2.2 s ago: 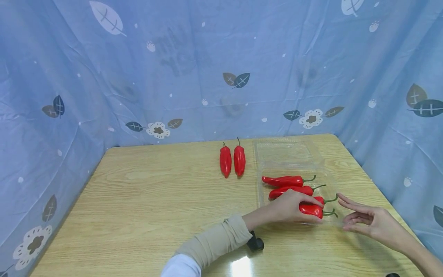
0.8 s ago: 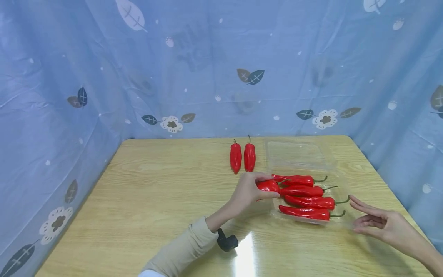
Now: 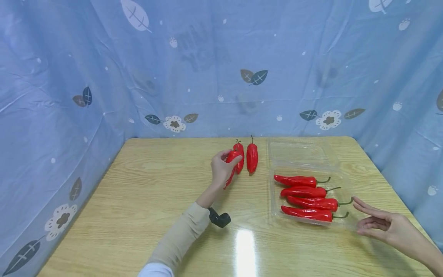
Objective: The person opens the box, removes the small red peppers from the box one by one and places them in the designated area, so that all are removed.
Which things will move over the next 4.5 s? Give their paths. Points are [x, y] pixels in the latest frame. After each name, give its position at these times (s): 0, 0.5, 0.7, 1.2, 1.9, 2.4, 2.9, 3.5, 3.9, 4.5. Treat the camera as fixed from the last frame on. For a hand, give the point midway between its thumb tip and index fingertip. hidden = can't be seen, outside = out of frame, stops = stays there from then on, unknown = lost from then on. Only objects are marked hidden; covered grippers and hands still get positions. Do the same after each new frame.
red chili pepper: [232, 163] [219, 153] [218, 151] [222, 151] [224, 152] [224, 151] [223, 157] stops
left hand: [238, 153] [222, 140] [221, 138] [225, 141] [226, 145] [227, 144] [225, 141] [240, 142] [273, 178] [315, 196]

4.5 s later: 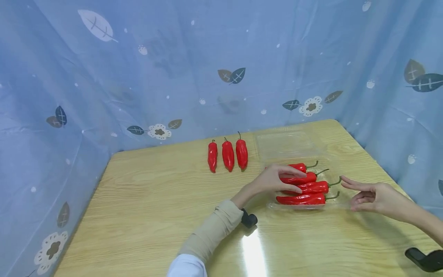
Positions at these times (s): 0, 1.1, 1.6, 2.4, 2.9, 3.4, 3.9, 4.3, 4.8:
red chili pepper: [310, 188] [310, 188] [312, 195] [305, 191] [308, 188] [295, 179] [259, 177] [225, 182] [203, 167]
left hand: [305, 184] [330, 193] [328, 195] [319, 193] [324, 188] [310, 178] [272, 172] [235, 171] [205, 152]

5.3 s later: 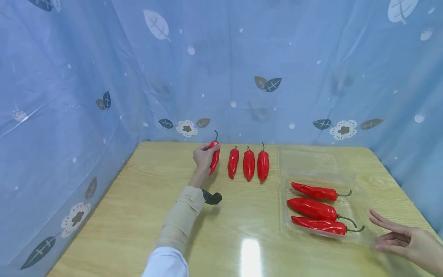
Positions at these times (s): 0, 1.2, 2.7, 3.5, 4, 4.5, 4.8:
left hand: [217, 143] [223, 151] [233, 159] [290, 207] [318, 219] [342, 224] [341, 226]

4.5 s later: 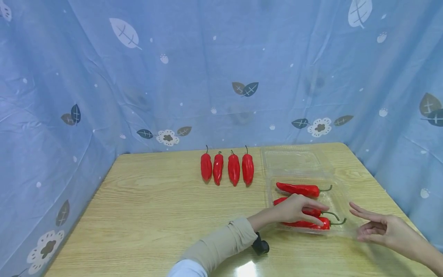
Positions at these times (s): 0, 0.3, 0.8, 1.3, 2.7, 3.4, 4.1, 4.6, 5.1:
red chili pepper: [309, 224] [309, 224] [314, 222] [317, 220] [283, 196] [245, 218] [252, 207] stops
left hand: [327, 219] [327, 221] [327, 225] [332, 223] [295, 187] [248, 199] [252, 189] stops
right hand: [356, 222] [357, 222] [357, 222] [357, 222] [366, 215] stops

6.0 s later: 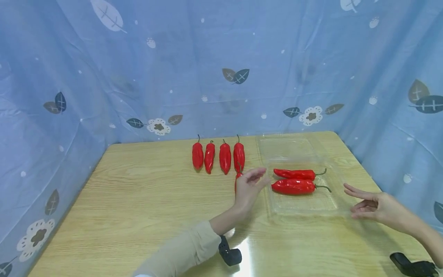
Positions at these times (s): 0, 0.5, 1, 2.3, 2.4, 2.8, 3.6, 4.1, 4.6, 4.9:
red chili pepper: [294, 187] [294, 187] [294, 187] [307, 198] [308, 198] [311, 198] [311, 190] [286, 180] [258, 178] [233, 183]
left hand: [269, 174] [309, 188] [318, 186] [322, 199] [323, 200] [324, 201] [323, 193] [297, 181] [269, 175] [243, 178]

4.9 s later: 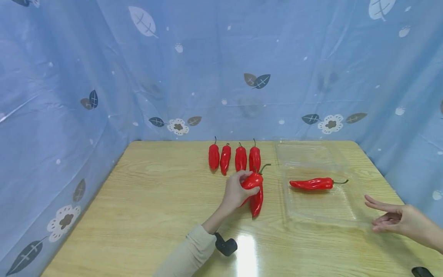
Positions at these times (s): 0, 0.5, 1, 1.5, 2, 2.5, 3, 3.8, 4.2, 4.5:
red chili pepper: [251, 185] [237, 196] [238, 190] [239, 188] [241, 189] [243, 192] stops
left hand: [259, 182] [240, 183] [239, 177] [240, 178] [241, 178] [241, 175] [247, 167] [318, 196] [333, 186] [332, 181]

